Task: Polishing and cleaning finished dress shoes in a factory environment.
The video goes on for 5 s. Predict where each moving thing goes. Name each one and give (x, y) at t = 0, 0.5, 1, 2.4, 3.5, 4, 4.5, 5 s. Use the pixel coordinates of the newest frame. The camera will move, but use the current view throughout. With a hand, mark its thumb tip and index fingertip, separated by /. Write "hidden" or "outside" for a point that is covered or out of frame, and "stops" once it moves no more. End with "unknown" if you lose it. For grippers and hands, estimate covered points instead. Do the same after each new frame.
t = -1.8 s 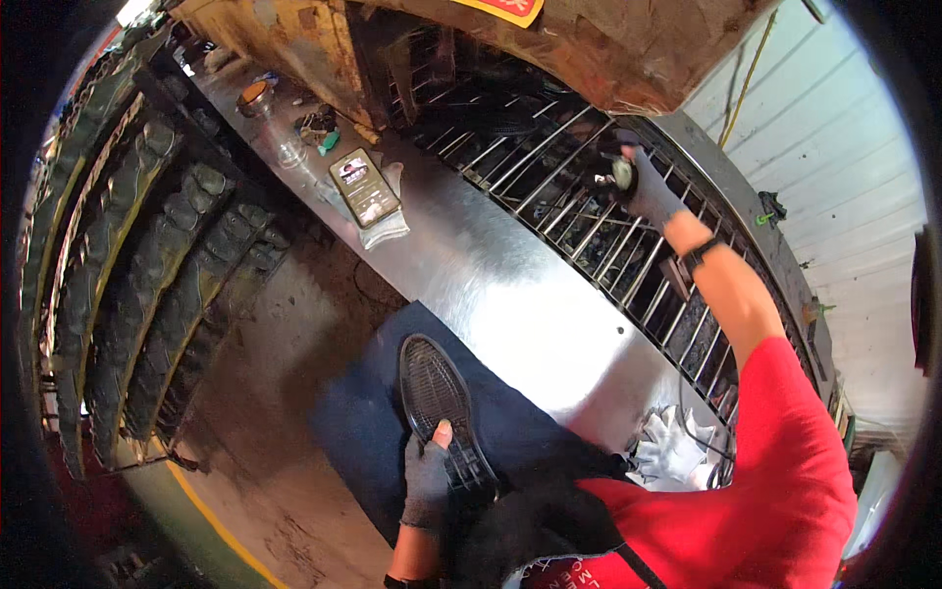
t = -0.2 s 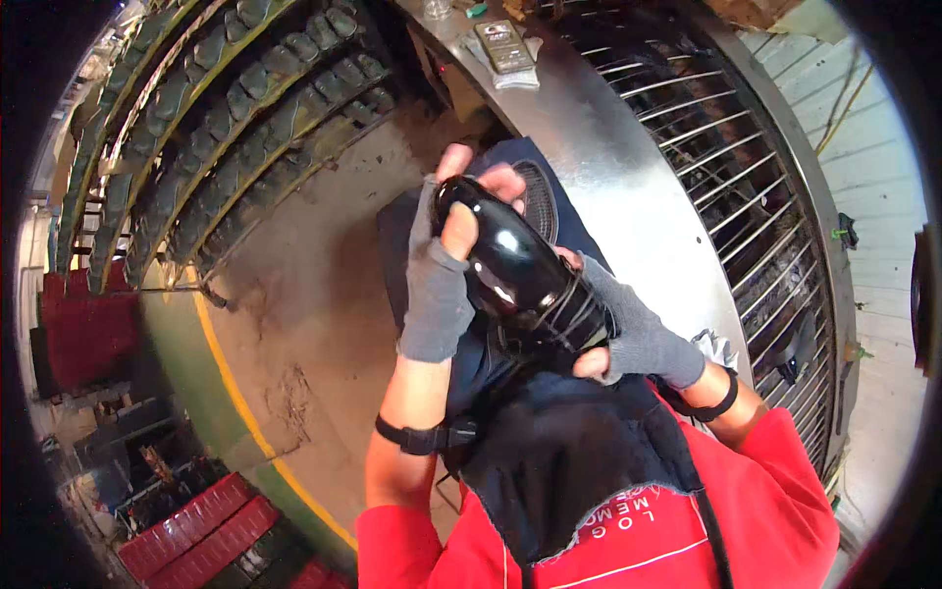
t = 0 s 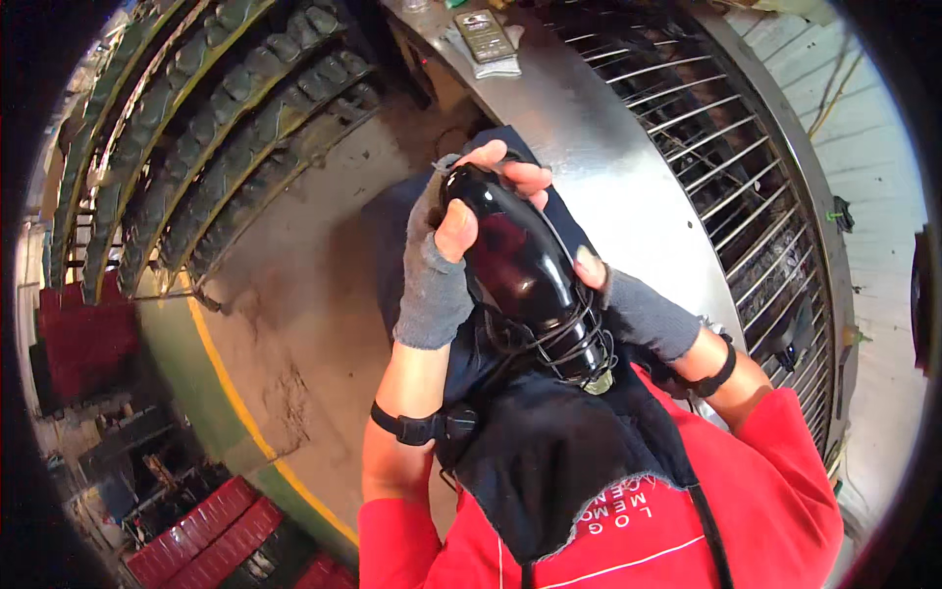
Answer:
glossy black dress shoe on a last: (527, 277) (511, 296) (560, 212) (484, 268) (482, 297) (442, 302) (569, 242) (540, 250)
black rubber shoe sole: (515, 197) (515, 197) (496, 273) (421, 258) (404, 265) (428, 243) (528, 234) (487, 251)
left hand: (460, 214)/(489, 147) (413, 195)/(502, 220) (478, 196)/(466, 159) (378, 196)/(424, 150) (473, 285)/(431, 194) (408, 343)/(336, 215) (483, 271)/(473, 175) (467, 231)/(486, 208)
right hand: (580, 244)/(517, 267) (551, 302)/(523, 313) (591, 174)/(539, 208) (515, 231)/(475, 275) (510, 261)/(481, 305) (521, 279)/(494, 291) (594, 233)/(564, 181) (542, 303)/(520, 223)

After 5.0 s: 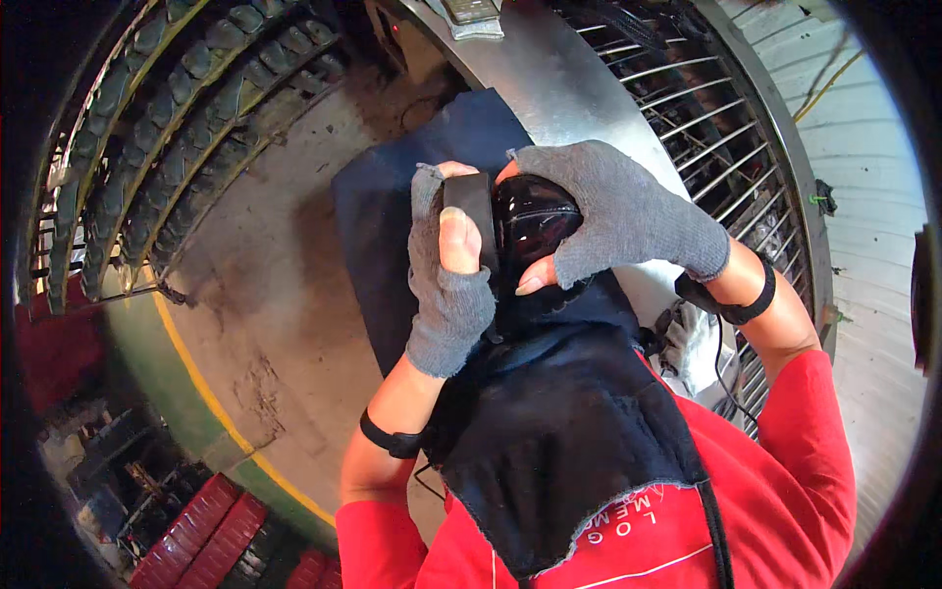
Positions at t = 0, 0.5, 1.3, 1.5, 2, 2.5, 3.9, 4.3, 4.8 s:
glossy black dress shoe on a last: (536, 228) (536, 305) (520, 268) (557, 321) (445, 307) (434, 295) (466, 306) (518, 285) (505, 258)
black rubber shoe sole: (471, 228) (473, 297) (473, 290) (542, 428) (495, 273) (484, 250) (472, 245) (456, 315) (477, 317)
left hand: (451, 206)/(470, 179) (483, 350)/(463, 237) (389, 210)/(441, 234) (376, 248)/(391, 224) (338, 251)/(435, 215) (336, 257)/(442, 217) (469, 271)/(432, 185) (405, 99)/(452, 144) (438, 157)/(395, 99)
right hand: (539, 290)/(511, 196) (528, 364)/(502, 245) (540, 158)/(501, 218) (568, 69)/(458, 205) (560, 296)/(537, 297) (509, 307)/(490, 236) (493, 295)/(421, 241) (512, 200)/(457, 217) (525, 236)/(491, 228)

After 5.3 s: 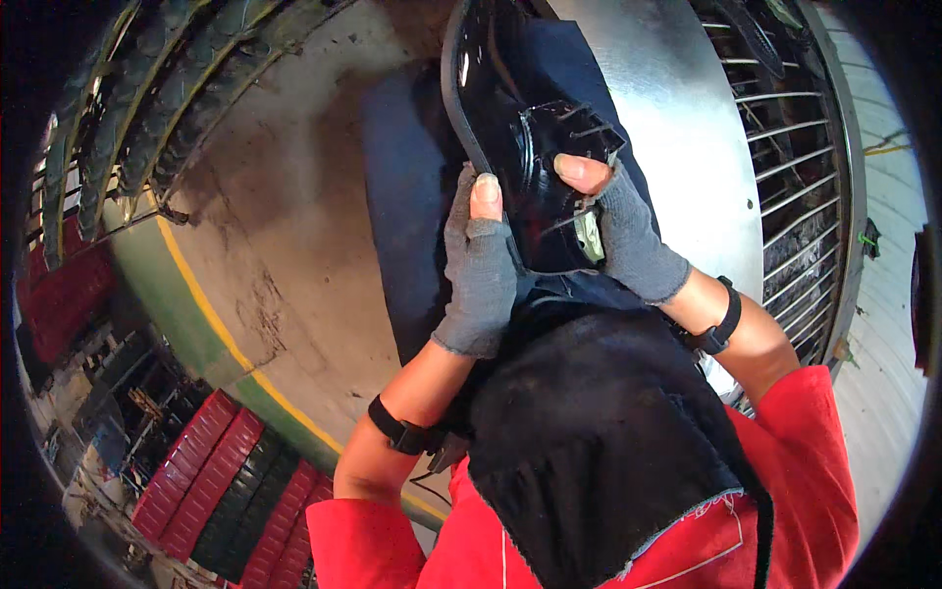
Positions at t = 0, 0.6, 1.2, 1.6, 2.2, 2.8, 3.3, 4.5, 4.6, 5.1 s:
glossy black dress shoe on a last: (533, 147) (446, 129) (415, 145) (543, 93) (540, 105) (514, 213) (505, 196) (792, 347) stops
black rubber shoe sole: (471, 147) (547, 137) (566, 192) (484, 193) (465, 187) (570, 233) (557, 205) hidden hidden hidden
black rubber shoe sole: hidden hidden hidden hidden hidden hidden hidden (764, 72) (757, 72) (673, 169)
left hand: (486, 178)/(508, 149) (449, 216)/(486, 127) (410, 347)/(529, 131) (487, 356)/(382, 98) (445, 272)/(425, 106) (481, 220)/(533, 209) (483, 193)/(549, 198) (517, 211)/(525, 169) (497, 226)/(506, 184) (633, 191)/(628, 114)
right hand: (570, 167)/(539, 159) (679, 208)/(562, 73) (616, 171)/(496, 140) (685, 125)/(587, 83) (690, 178)/(604, 95) (596, 297)/(600, 311) (575, 294)/(605, 291) (745, 114)/(758, 103) (742, 94)/(751, 100) (766, 80)/(722, 87)

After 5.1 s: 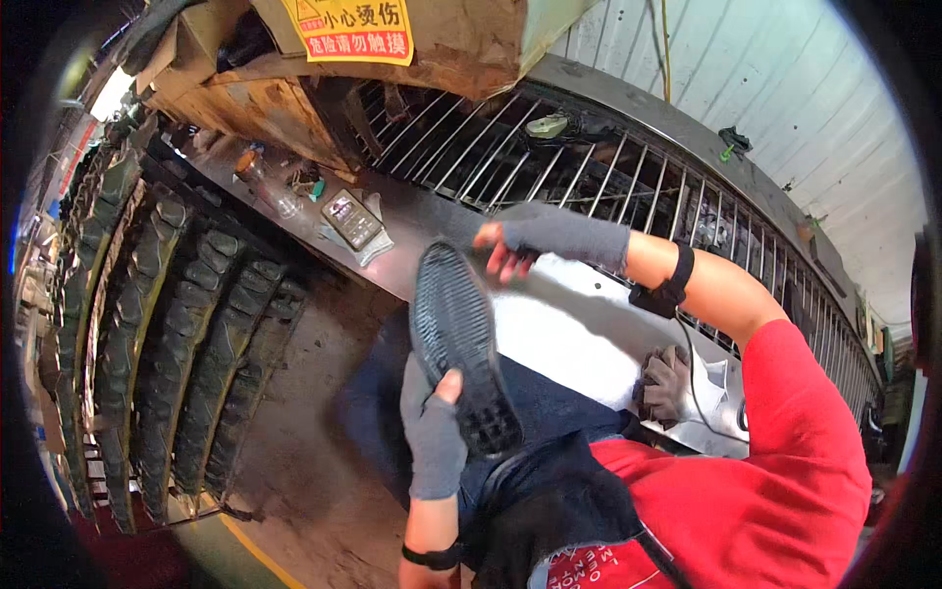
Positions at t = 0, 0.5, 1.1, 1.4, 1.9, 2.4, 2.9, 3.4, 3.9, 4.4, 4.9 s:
glossy black dress shoe on a last: (568, 130) (551, 135) (569, 215) (459, 415) (459, 425) (447, 409) (429, 439) (422, 441) (432, 461) (429, 476) (430, 453)
black rubber shoe sole: (462, 346) (452, 404) (445, 407) (445, 407) (462, 449) (386, 403) (389, 432) (390, 436) (392, 442) (378, 458) (406, 412)
left hand: (456, 373)/(436, 334) (456, 423)/(446, 402) (417, 427)/(392, 408) (393, 389)/(363, 356) (369, 368)/(380, 334) (341, 385)/(341, 343) (321, 403)/(350, 350) (322, 411)/(353, 351) (435, 452)/(363, 387) (431, 485)/(364, 412) (374, 547)/(327, 441)
right hand: (485, 227)/(487, 250) (551, 104)/(557, 124) (587, 203)/(570, 217) (522, 433)/(477, 366) (476, 390)/(458, 417) (464, 361)/(438, 403) (451, 390)/(431, 418) (448, 392)/(432, 426) (453, 412)/(436, 445) (453, 437)/(453, 467) (495, 353)/(484, 358)

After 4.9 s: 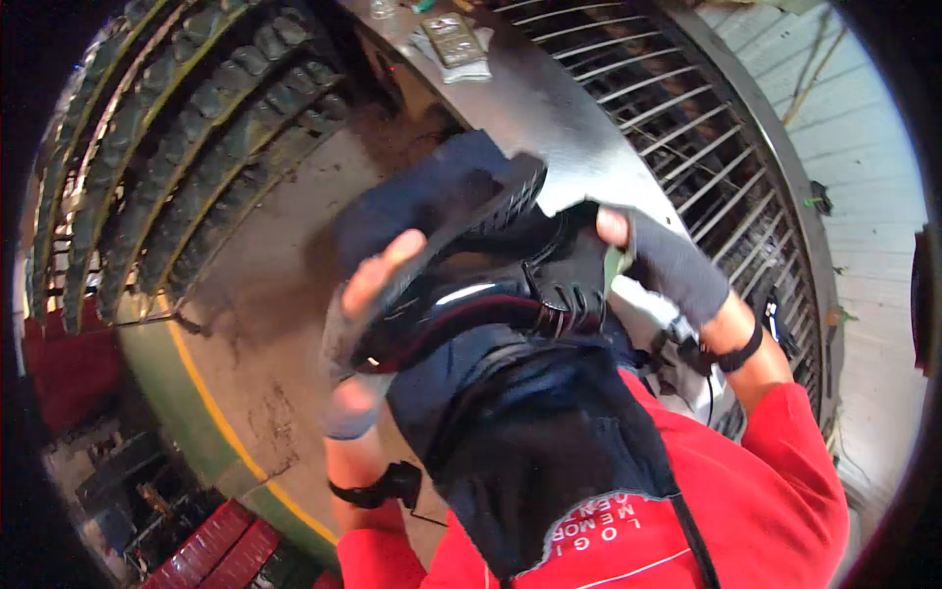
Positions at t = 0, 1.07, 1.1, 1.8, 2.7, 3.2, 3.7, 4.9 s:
glossy black dress shoe on a last: (493, 292) (530, 323) (533, 328) (516, 286) (458, 330) (448, 323) (461, 331) (503, 291)
black rubber shoe sole: (449, 243) (478, 319) (479, 323) (470, 299) (505, 293) (440, 230) (390, 286) (502, 355)
left hand: (359, 401)/(349, 232) (487, 329)/(471, 260) (487, 333)/(472, 265) (389, 220)/(446, 247) (363, 270)/(453, 238) (327, 329)/(402, 247) (446, 338)/(357, 306) (447, 238)/(398, 194)
right hand: (595, 219)/(562, 224) (526, 364)/(505, 267) (530, 372)/(508, 273) (521, 205)/(499, 251) (519, 330)/(524, 332) (446, 344)/(431, 207) (462, 322)/(421, 227) (531, 276)/(492, 273)

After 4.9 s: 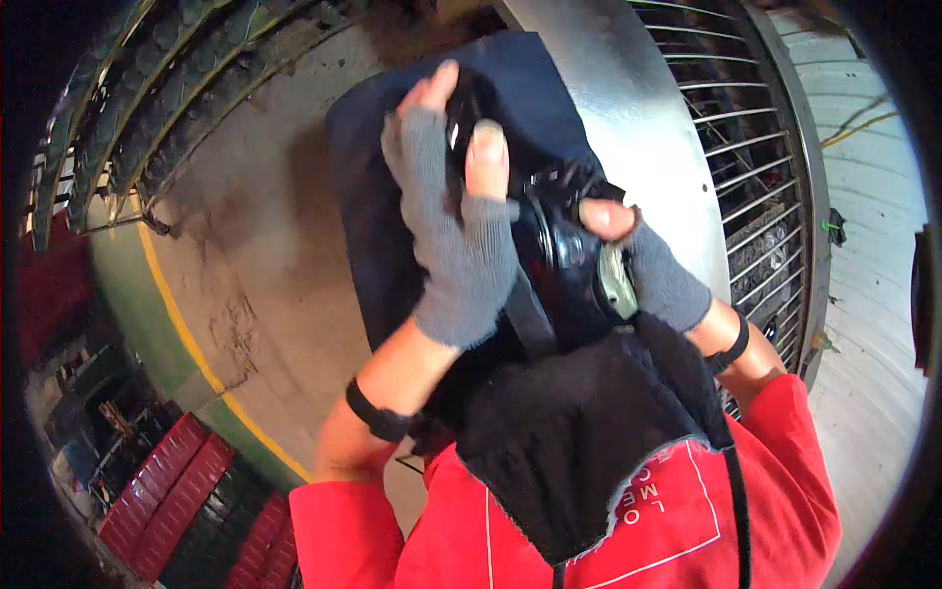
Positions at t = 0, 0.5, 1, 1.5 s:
glossy black dress shoe on a last: (552, 221) (500, 123) (440, 129) (441, 102)
black rubber shoe sole: (520, 294) (441, 117) (504, 124) (516, 100)
left hand: (501, 138)/(445, 72) (450, 146)/(470, 130) (446, 146)/(440, 112) (426, 133)/(478, 83)
right hand: (589, 211)/(531, 196) (527, 99)/(491, 104) (556, 123)/(503, 68) (559, 96)/(457, 96)

